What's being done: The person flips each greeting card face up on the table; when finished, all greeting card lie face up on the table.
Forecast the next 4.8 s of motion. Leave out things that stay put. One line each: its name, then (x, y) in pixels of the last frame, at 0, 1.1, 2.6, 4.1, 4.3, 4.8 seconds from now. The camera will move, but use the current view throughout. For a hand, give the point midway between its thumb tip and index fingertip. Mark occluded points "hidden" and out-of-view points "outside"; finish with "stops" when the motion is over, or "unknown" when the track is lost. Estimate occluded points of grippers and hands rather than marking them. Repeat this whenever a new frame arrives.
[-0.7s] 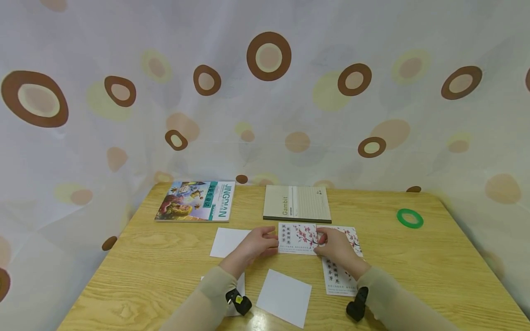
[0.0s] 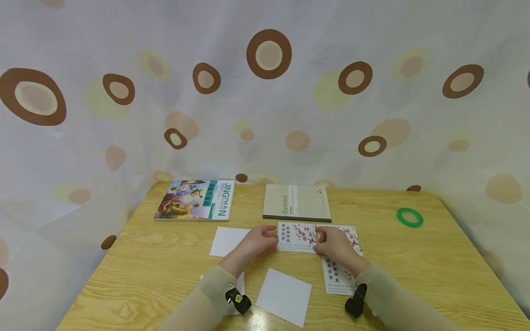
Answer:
left hand: (284, 232) (275, 247) (274, 259) (278, 269) (278, 270) (277, 264)
right hand: (319, 235) (317, 257) (317, 275) (319, 271) stops

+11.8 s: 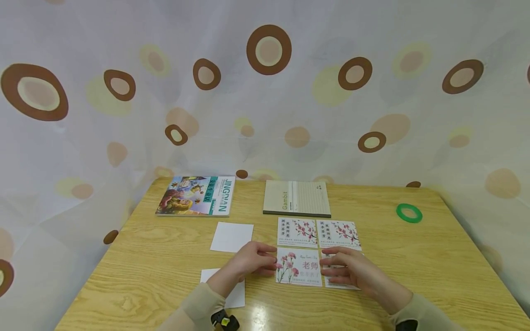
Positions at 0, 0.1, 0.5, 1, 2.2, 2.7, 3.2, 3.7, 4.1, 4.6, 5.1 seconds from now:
left hand: (283, 252) (283, 252) (277, 248) (263, 238) (228, 226) (224, 226) (224, 227) (225, 226) (226, 227) (227, 226) (229, 224)
right hand: (329, 252) (328, 253) (328, 247) (314, 228) (277, 225) (270, 227) (265, 226) (268, 228) (266, 227) (268, 227) (272, 221)

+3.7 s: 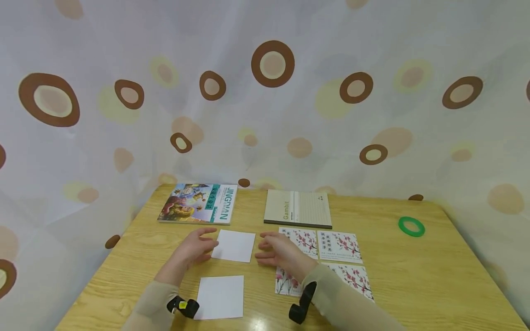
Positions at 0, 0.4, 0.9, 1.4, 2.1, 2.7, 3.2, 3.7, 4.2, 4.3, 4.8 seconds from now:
plum blossom greeting card: (234, 246) (235, 246) (237, 245) (240, 239) (246, 234) (251, 229) (253, 230) (253, 231) (253, 233) (254, 234) (255, 237)
left hand: (226, 234) (227, 234) (227, 233) (230, 231) (234, 226) (236, 226) (240, 227) (240, 229) (243, 231) stops
right hand: (268, 236) (267, 236) (268, 235) (273, 230) (277, 229) (281, 226) (282, 227) (281, 227) (281, 231) stops

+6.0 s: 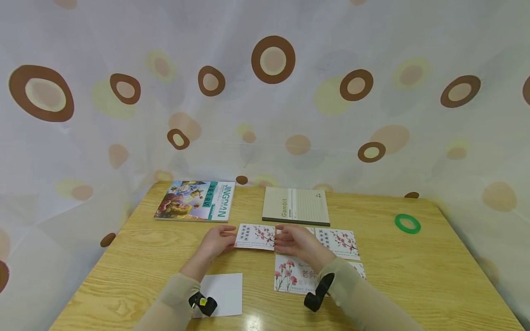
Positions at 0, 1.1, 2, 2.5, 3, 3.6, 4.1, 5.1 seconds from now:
plum blossom greeting card: (221, 293) (221, 293) (221, 293) (221, 293) (221, 293) (222, 295) (230, 280) (242, 264)
left hand: (244, 230) (242, 231) (227, 244) (221, 251) (213, 257) (216, 258) (219, 253) (227, 243)
right hand: (285, 227) (284, 225) (274, 242) (266, 254) (259, 263) (258, 264) (262, 252) (271, 243)

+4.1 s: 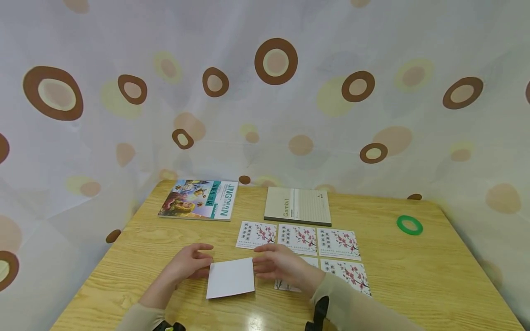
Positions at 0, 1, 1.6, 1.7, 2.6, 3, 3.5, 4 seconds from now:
plum blossom greeting card: (231, 278) (244, 262) (251, 253) (252, 252) (254, 242) (252, 248) (252, 256) (251, 260)
left hand: (221, 251) (229, 241) (235, 238) (236, 238) (239, 240) (240, 243) (240, 248) (239, 250)
right hand: (263, 250) (273, 241) (278, 240) (279, 240) (279, 236) (279, 239) (280, 244) (283, 245)

